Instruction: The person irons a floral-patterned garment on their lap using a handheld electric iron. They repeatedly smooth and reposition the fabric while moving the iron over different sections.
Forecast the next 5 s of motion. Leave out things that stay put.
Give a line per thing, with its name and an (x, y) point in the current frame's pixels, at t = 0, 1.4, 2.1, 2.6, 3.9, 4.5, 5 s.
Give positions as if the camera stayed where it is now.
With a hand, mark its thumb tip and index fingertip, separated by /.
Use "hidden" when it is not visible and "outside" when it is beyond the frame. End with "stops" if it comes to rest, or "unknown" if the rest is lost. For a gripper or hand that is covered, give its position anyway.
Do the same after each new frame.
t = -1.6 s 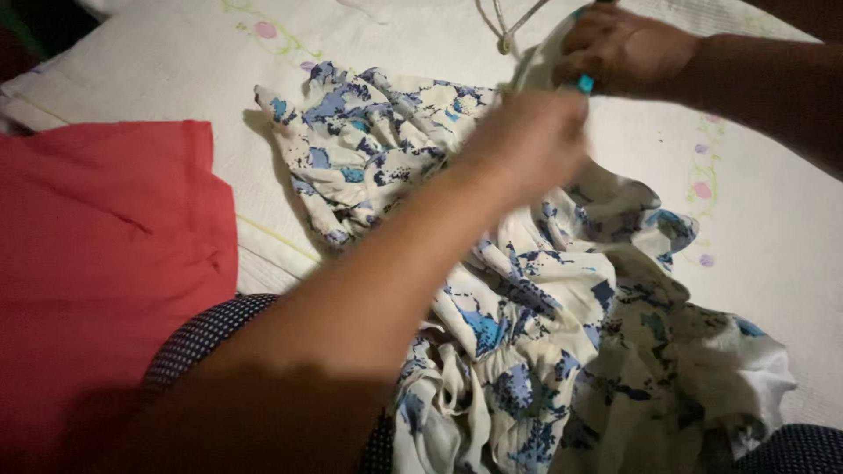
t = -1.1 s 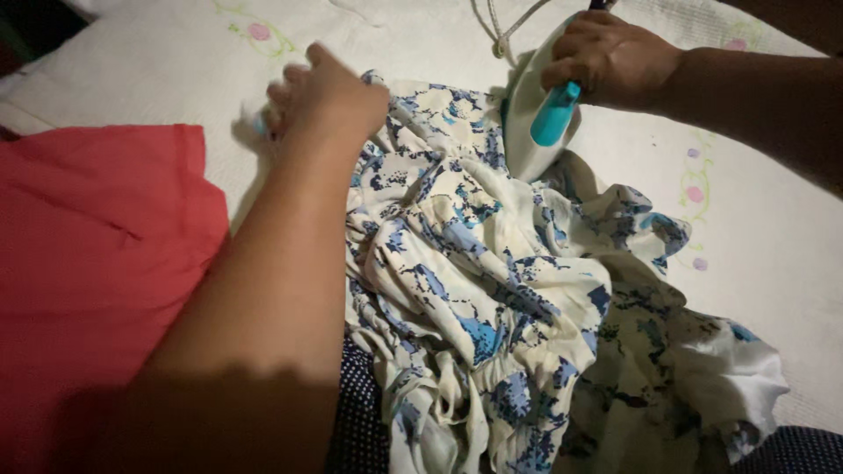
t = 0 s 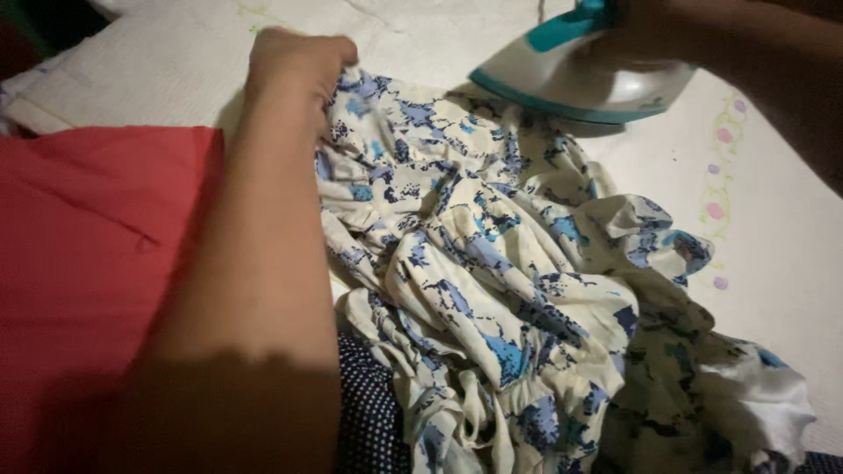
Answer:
white and teal electric iron: (589, 68) (564, 114) (515, 126) (485, 132) (485, 134) (514, 136) (536, 139)
white and blue floral garment: (520, 290) (546, 299) (535, 298) (530, 301) (532, 313) (511, 299) (522, 295)
left hand: (352, 51)/(335, 56) (364, 119)/(367, 127) (316, 71)/(270, 52) (298, 58)/(271, 13) (265, 80)/(262, 59) (278, 92)/(260, 98) (273, 66)/(274, 29)
right hand: (596, 63)/(604, 23) (554, 107)/(533, 62) (496, 121)/(489, 98) (472, 132)/(465, 104) (485, 110)/(481, 81) (511, 121)/(509, 97) (532, 127)/(535, 89)

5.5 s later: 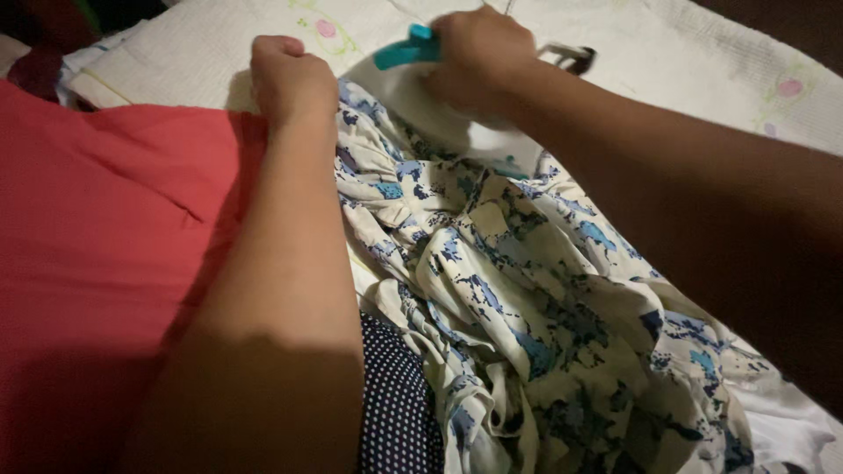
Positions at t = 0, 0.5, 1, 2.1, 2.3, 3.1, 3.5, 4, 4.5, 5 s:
white and teal electric iron: (445, 105) (446, 113) (496, 121) (467, 129) (523, 80) (549, 6) (587, 11) stops
white and blue floral garment: (533, 303) (538, 304) (536, 298) (543, 298) (547, 293) (523, 267) (525, 290) (526, 309) (579, 336) (577, 374)
left hand: (299, 65)/(292, 46) (295, 69)/(279, 40) (301, 70)/(280, 43) (308, 64)/(290, 38) (355, 67)/(356, 58) (391, 108)/(398, 94) (390, 99)/(398, 83) (441, 141)/(430, 109) (673, 407)/(643, 293) (657, 286)/(650, 223)
right hand: (432, 77)/(438, 64) (439, 86)/(442, 70) (494, 96)/(498, 72) (464, 110)/(464, 85) (519, 65)/(518, 23) (567, 4)/outside (578, 118)/(577, 118) (624, 236)/(629, 232) (732, 302)/(749, 290) (723, 419)/(677, 375)

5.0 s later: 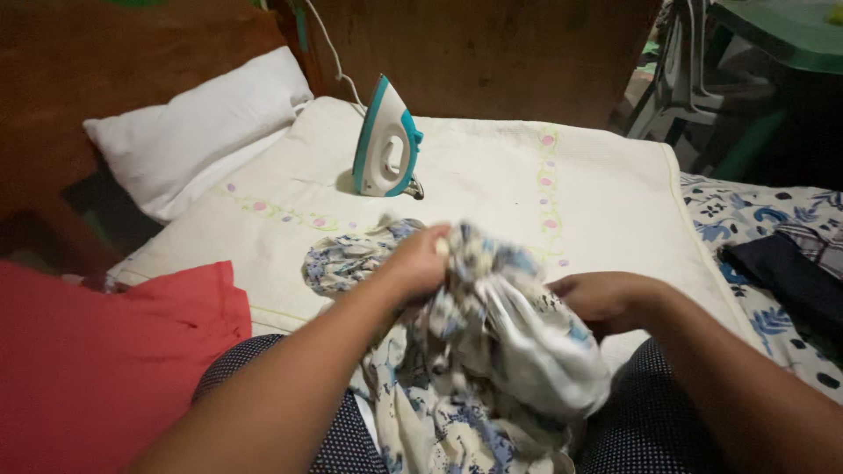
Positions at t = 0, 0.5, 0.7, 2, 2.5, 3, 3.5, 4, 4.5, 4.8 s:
white and blue floral garment: (461, 342) (480, 352) (477, 348) (489, 363) (488, 353) (495, 333) (490, 324) (484, 327) (486, 335) (466, 333)
left hand: (466, 265)/(452, 236) (500, 311)/(497, 281) (417, 256)/(391, 253) (414, 284)/(389, 299) (428, 258)/(409, 247) (398, 222)/(407, 223) (382, 218)/(380, 208) (348, 207)/(347, 202) (369, 240)/(362, 233) (370, 230)/(376, 229)
right hand: (545, 323)/(532, 318) (530, 247)/(537, 237) (505, 260)/(514, 250) (583, 291)/(584, 276) (506, 271)/(510, 270) (553, 206)/(568, 219) (562, 243)/(573, 240) (549, 219)/(545, 230) (507, 222)/(517, 215) (409, 182)/(421, 175)

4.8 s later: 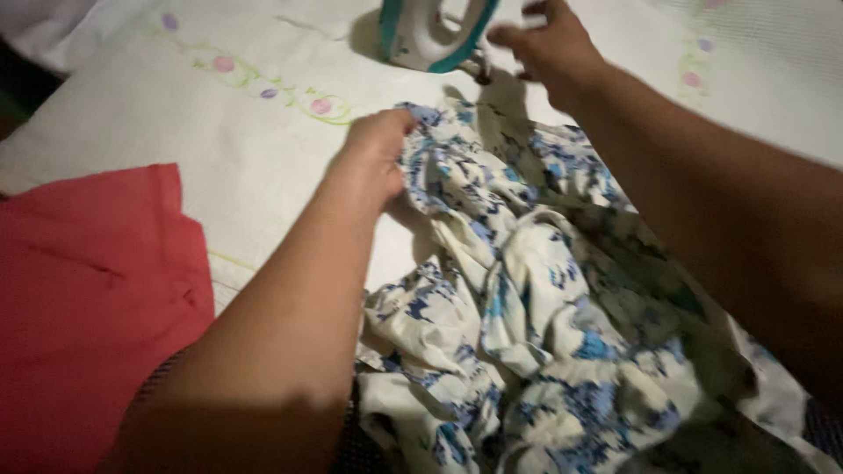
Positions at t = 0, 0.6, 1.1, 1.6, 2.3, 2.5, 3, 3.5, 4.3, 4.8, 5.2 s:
white and teal electric iron: (435, 26) (549, 9) (617, 69) (511, 127) (502, 121) (482, 118) (513, 121) (571, 143) (636, 168) (578, 140) (555, 144)
white and blue floral garment: (540, 309) (563, 303) (558, 301) (555, 308) (565, 311) (557, 315) (559, 315) (561, 315) (556, 317) (559, 310) (561, 313)
left hand: (416, 116)/(425, 115) (398, 101)/(389, 98) (368, 96)/(357, 92) (362, 85)/(349, 75) (355, 97)/(343, 88) (385, 114)/(317, 107) (384, 163)/(347, 149) (361, 128)/(356, 139) (338, 110)/(324, 117) (345, 112)/(329, 118) (356, 109)/(336, 96)
right hand: (498, 35)/(517, 23) (492, 21)/outside (604, 62)/(605, 19) (484, 114)/(486, 89) (475, 106)/(476, 85) (464, 103)/(465, 74) (484, 107)/(487, 84) (547, 124)/(550, 97) (611, 152)/(616, 117) (561, 116)/(571, 99) (541, 122)/(545, 110)

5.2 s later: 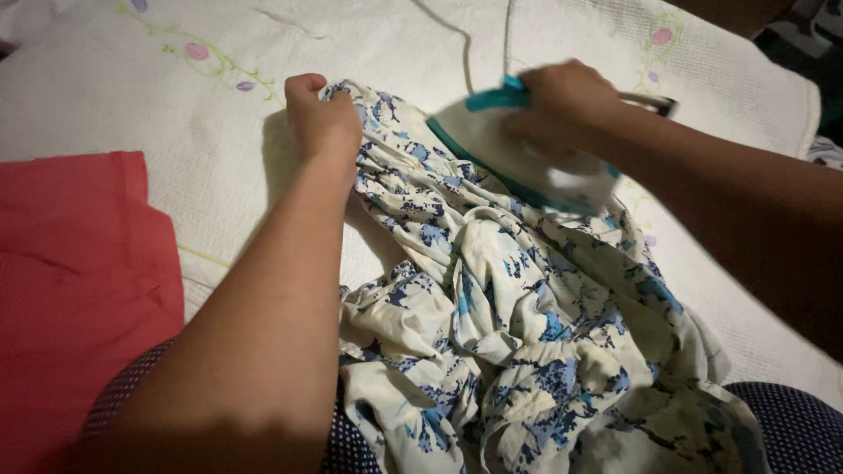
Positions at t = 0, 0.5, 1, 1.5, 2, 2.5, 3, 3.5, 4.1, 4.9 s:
white and teal electric iron: (527, 147) (567, 147) (517, 128) (457, 116) (537, 143) (577, 147) (524, 168) (501, 173) (490, 164) (462, 157)
white and blue floral garment: (524, 305) (532, 300) (529, 297) (528, 303) (537, 314) (534, 318) (531, 321) (526, 313) (534, 313) (537, 319)
left hand: (338, 95)/(318, 80) (345, 95)/(323, 92) (339, 98)/(319, 92) (352, 97)/(324, 79) (435, 149)/(402, 149) (405, 157)/(408, 157) (382, 146)/(349, 114) (366, 111)/(339, 76) (361, 94)/(337, 55) (356, 82)/(324, 40)
right hand: (516, 125)/(520, 115) (552, 127)/(554, 105) (500, 110)/(498, 82) (439, 97)/(443, 82) (523, 124)/(517, 99) (558, 146)/(557, 119) (516, 169)/(500, 138) (494, 178)/(484, 153) (467, 163)/(459, 138) (438, 151)/(433, 119)

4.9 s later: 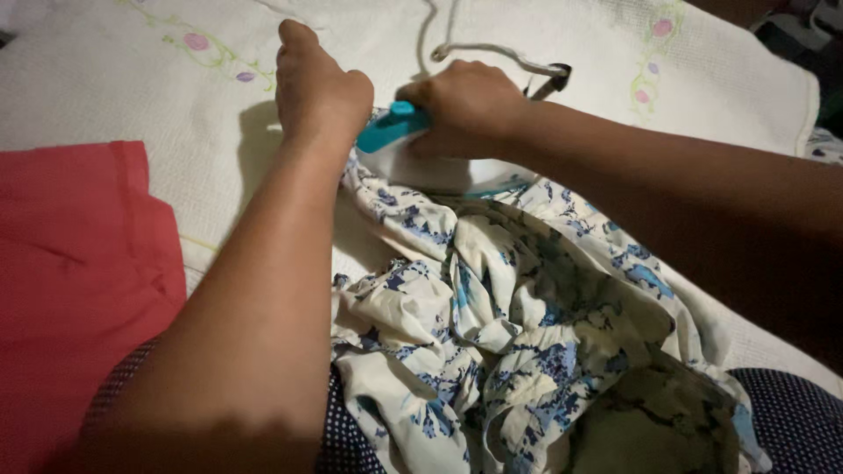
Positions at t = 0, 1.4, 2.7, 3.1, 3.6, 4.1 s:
white and teal electric iron: (445, 150) (446, 129) (489, 130) (424, 105) (456, 125) (480, 128)
white and blue floral garment: (524, 305) (527, 299) (526, 293) stops
left hand: (339, 79)/(306, 40) (314, 76)/(294, 32) (311, 97)/(287, 64) (314, 112)/(274, 91) (314, 103)/(290, 99) (313, 96)/(293, 100)
right hand: (422, 145)/(416, 114) (423, 114)/(423, 94) (470, 113)/(475, 81) (411, 80)/(413, 57) (436, 106)/(437, 80) (460, 104)/(461, 80)

